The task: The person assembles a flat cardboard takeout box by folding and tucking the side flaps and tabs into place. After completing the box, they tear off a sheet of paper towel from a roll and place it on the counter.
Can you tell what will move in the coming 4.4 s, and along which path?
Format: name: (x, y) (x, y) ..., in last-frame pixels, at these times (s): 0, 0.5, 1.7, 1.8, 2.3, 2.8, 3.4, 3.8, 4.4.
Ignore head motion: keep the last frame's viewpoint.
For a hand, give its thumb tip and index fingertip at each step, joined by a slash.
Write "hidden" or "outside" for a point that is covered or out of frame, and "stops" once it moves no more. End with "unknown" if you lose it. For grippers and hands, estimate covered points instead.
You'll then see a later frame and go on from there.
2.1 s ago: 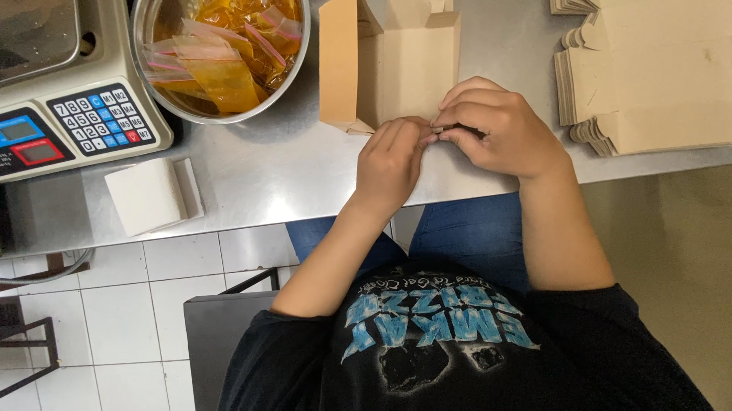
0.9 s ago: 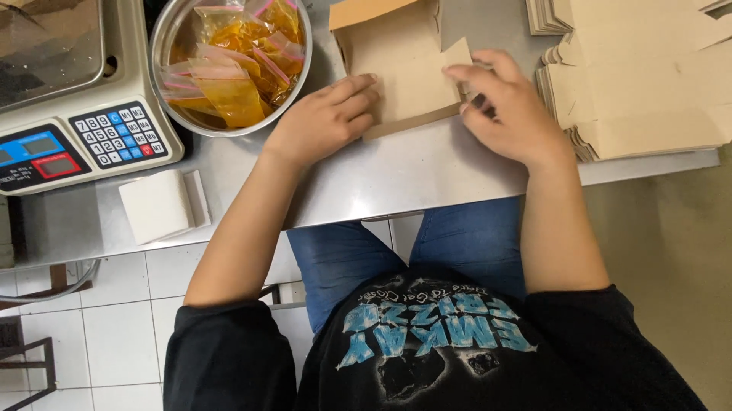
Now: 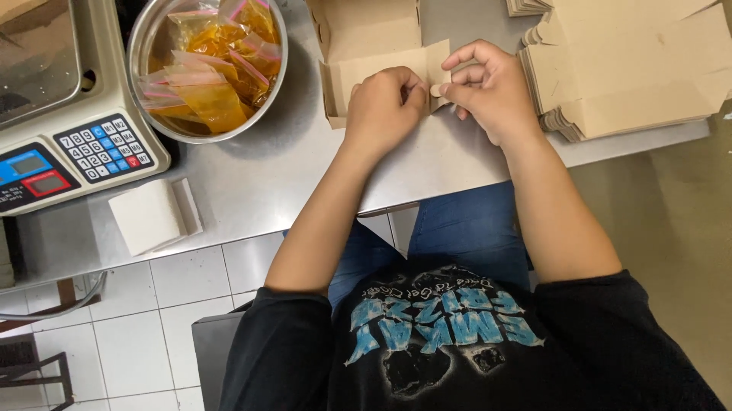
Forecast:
brown cardboard takeout box: (377, 57) (376, 57) (373, 56) (371, 56) (368, 55) (357, 47) (412, 45) (417, 58) (420, 55)
left hand: (416, 91)/(422, 101) (419, 90)/(417, 103) (417, 88)/(423, 90) (413, 89)/(425, 87) (416, 89)/(423, 86) (401, 93)/(418, 61) (358, 38)/outside (399, 49)/(339, 14) outside/(351, 17)
right hand: (440, 88)/(448, 71) (435, 91)/(447, 75) (432, 89)/(436, 66) (434, 89)/(438, 54) (430, 83)/(436, 81) (429, 103)/(418, 71) (498, 15)/(475, 27) (448, 90)/(460, 88) (387, 119)/(395, 114)

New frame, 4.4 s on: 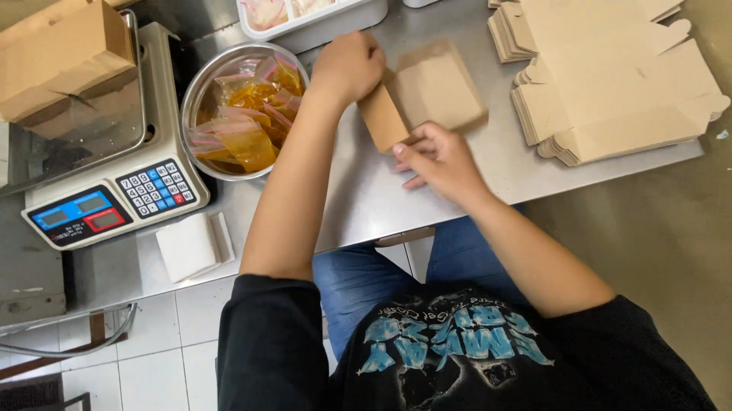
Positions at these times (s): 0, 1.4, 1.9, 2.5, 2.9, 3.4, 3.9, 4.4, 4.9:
brown cardboard takeout box: (423, 97) (379, 73) (387, 84) (392, 96) (394, 99) (396, 96) (393, 109) stops
left hand: (374, 55)/(364, 70) (365, 93)/(311, 73) (366, 95)/(367, 73) (372, 110)/(357, 79) (370, 99)/(364, 77) (376, 108)/(365, 55) (354, 87)/(331, 48) (332, 111)/(298, 44) (315, 221)/(316, 210)
right hand: (397, 150)/(405, 146) (414, 112)/(422, 94) (424, 96)/(424, 84) (400, 101)/(403, 88) (386, 96)/(403, 98) (398, 103)/(388, 57) (451, 17)/(454, 18) (474, 19)/outside (465, 41)/outside

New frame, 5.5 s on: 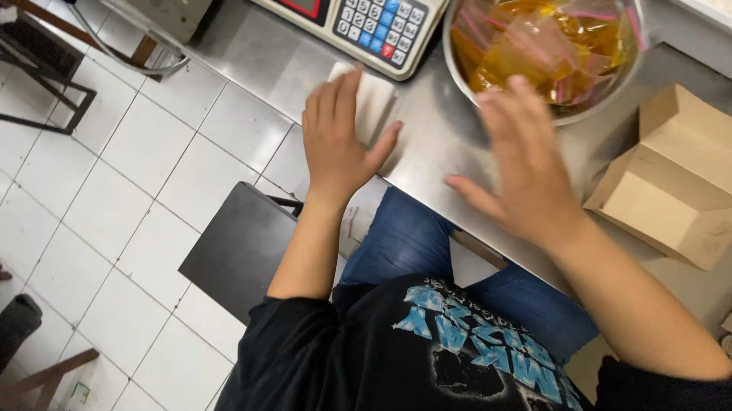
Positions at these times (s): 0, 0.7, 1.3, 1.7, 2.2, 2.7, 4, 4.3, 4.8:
white paper towel roll: (359, 103) (390, 146) (510, 213) (509, 213) (490, 181) (502, 181) (489, 174) (491, 175) (452, 149)
white paper towel sheet: hidden hidden (600, 259) (595, 254) (604, 238) (625, 238) (616, 233) stops
left hand: (398, 122)/(360, 72) (373, 150)/(413, 91) (501, 195)/(536, 160) (526, 190)/(575, 181) (508, 188)/(512, 134) (514, 180)/(518, 132) (494, 173)/(488, 139) (497, 173)/(490, 138) (449, 142)/(443, 91)
right hand: (441, 179)/(475, 96) (445, 182)/(474, 99) (622, 248)/(612, 233) (630, 246)/(607, 229) (663, 242)/(675, 255) (597, 234)/(621, 227) (481, 233)/(546, 175) stops

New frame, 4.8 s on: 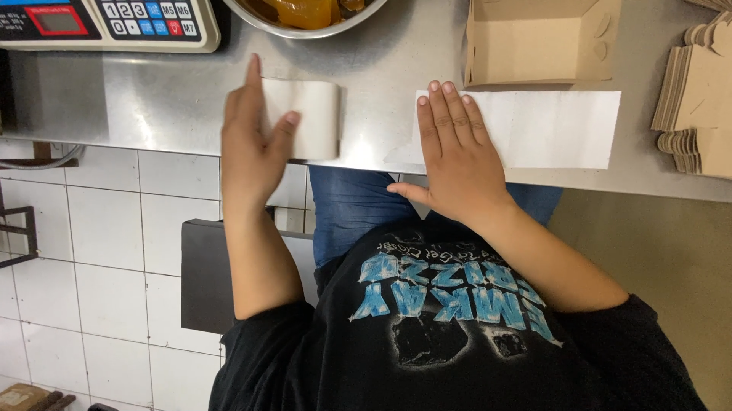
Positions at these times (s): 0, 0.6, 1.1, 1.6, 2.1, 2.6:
white paper towel roll: (300, 119) (241, 112) (240, 118) stops
white paper towel sheet: (516, 129) (516, 129) (503, 128) (476, 164) (454, 209) (458, 217)
left hand: (292, 112)/(251, 58) (258, 104)/(231, 77) (411, 158)/(412, 150) (424, 159)/(430, 166) (426, 167)/(428, 185) (432, 170)/(439, 186)
right hand: (385, 190)/(422, 97) (409, 177)/(429, 118) (420, 152)/(421, 141) (439, 162)/(457, 185) (430, 179)/(452, 198) (437, 184)/(448, 207)

